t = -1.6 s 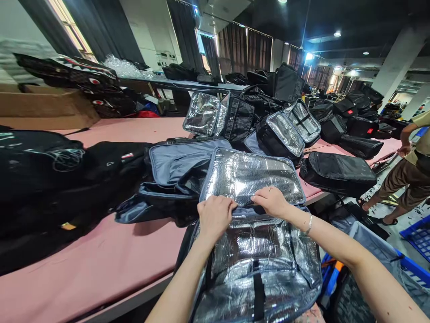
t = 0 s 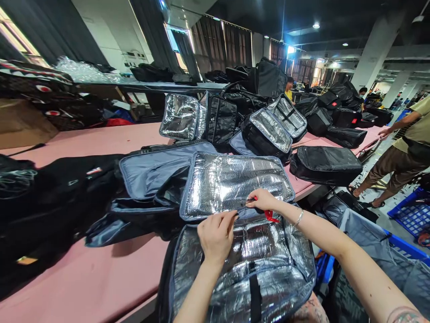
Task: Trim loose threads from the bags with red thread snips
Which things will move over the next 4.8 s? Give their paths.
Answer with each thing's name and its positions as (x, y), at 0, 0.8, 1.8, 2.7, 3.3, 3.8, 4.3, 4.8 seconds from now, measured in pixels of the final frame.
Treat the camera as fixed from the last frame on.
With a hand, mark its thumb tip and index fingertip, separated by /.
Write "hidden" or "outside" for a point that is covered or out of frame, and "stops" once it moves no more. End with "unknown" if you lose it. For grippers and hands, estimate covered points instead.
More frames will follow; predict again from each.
left hand: (234, 217)/(234, 212) (243, 217)/(240, 211) (245, 213)/(243, 211) (246, 212)/(244, 213) (246, 214)/(245, 216) (244, 218)/(244, 221) (239, 218)/(237, 221) (253, 221)/(251, 228)
right hand: (246, 206)/(249, 206) (246, 206)/(249, 207) (245, 206)/(248, 206) (245, 206)/(249, 206) (262, 204)/(261, 206) (259, 205)/(258, 203) (255, 202)/(256, 204) (253, 203)/(258, 205)

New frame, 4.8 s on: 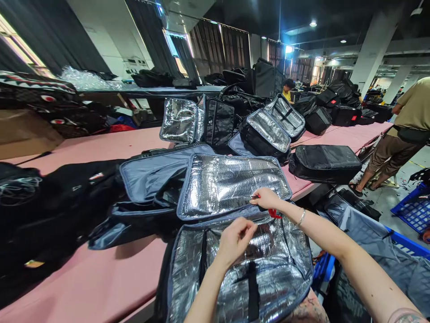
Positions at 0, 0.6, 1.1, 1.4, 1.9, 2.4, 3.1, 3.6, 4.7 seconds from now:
red thread snips: (262, 201) (261, 199) (261, 201) (263, 195) hidden hidden (267, 199) (271, 198) hidden
left hand: (249, 221)/(247, 227) (236, 212)/(241, 210) (245, 214)/(244, 216) (243, 214)/(243, 217) (243, 214)/(243, 216) (242, 206)/(242, 206) (239, 203)/(238, 209) (239, 205)/(239, 208) (252, 211)/(252, 214)
right hand: (250, 202)/(255, 204) (250, 202)/(258, 204) (249, 203)/(255, 204) (257, 197)/(256, 193) (257, 202)/(258, 203) (263, 199)/(260, 199) (256, 199)/(254, 198) (265, 202)/(261, 196) (264, 201)/(264, 202)

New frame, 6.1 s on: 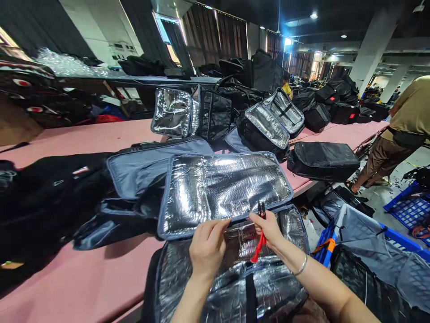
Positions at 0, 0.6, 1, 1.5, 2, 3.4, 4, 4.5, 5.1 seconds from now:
black bag with silver foil and grey lining: (228, 242) (229, 238) (230, 239) (229, 239) (229, 240) (229, 241) (232, 242) (233, 237) (235, 234)
red thread snips: (262, 218) (262, 220) (265, 224) (268, 223) (262, 227) (261, 226) (260, 225) (256, 209) (256, 198)
left hand: (222, 230)/(230, 224) (243, 214)/(241, 221) (244, 216)/(240, 221) (243, 216)/(240, 222) (241, 216)/(239, 223) (239, 217)/(239, 225) (239, 218)/(239, 226) (220, 218)/(224, 223) (244, 214)/(241, 211)
right hand: (250, 215)/(252, 223) (251, 215)/(251, 219) (260, 224)/(260, 222) (263, 222)/(265, 220) (259, 225)/(258, 225) (256, 224)/(257, 224) (255, 223)/(256, 225) (258, 210)/(252, 205) (249, 201)/(252, 200)

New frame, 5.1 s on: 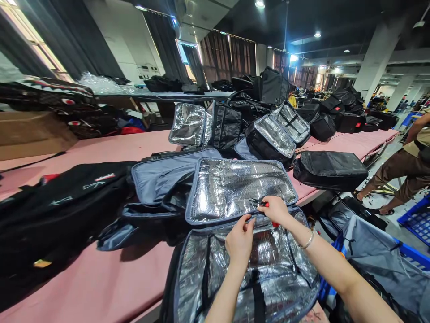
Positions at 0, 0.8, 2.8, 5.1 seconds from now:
red thread snips: (265, 205) (271, 204) (314, 215) (311, 298)
left hand: (253, 220)/(250, 217) (251, 229)/(251, 231) (183, 291)/(174, 276) (274, 268)/(272, 272)
right hand: (258, 207)/(261, 207) (262, 206)/(264, 206) (304, 213)/(303, 212) (281, 321)/(278, 317)

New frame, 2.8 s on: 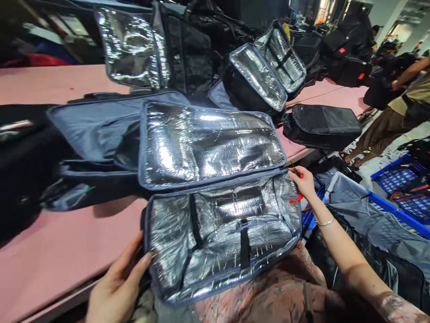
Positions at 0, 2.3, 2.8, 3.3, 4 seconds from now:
black bag with silver foil and grey lining: (218, 197) (220, 201) (219, 200) (217, 198) (211, 210)
red thread snips: (300, 175) (289, 239) hidden hidden (177, 194)
left hand: (153, 249)/(142, 235) (258, 219)/(255, 222) (140, 198)/(140, 193) (151, 204)/(164, 204) (166, 225)/(181, 215)
right hand: (290, 173)/(289, 172) (262, 256)/(260, 253) unknown

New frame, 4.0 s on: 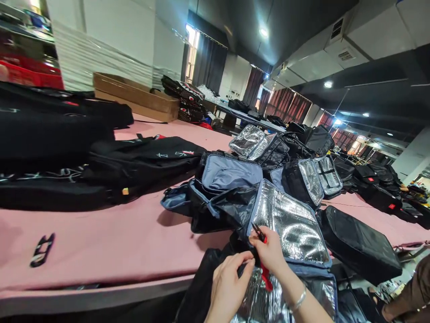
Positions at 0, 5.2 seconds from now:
black bag with silver foil and grey lining: (279, 267) (247, 230)
red thread snips: (264, 240) (325, 260)
left hand: (252, 261)/(254, 259) (290, 231)/(294, 224)
right hand: (252, 241)/(252, 243) (321, 245)/(319, 254)

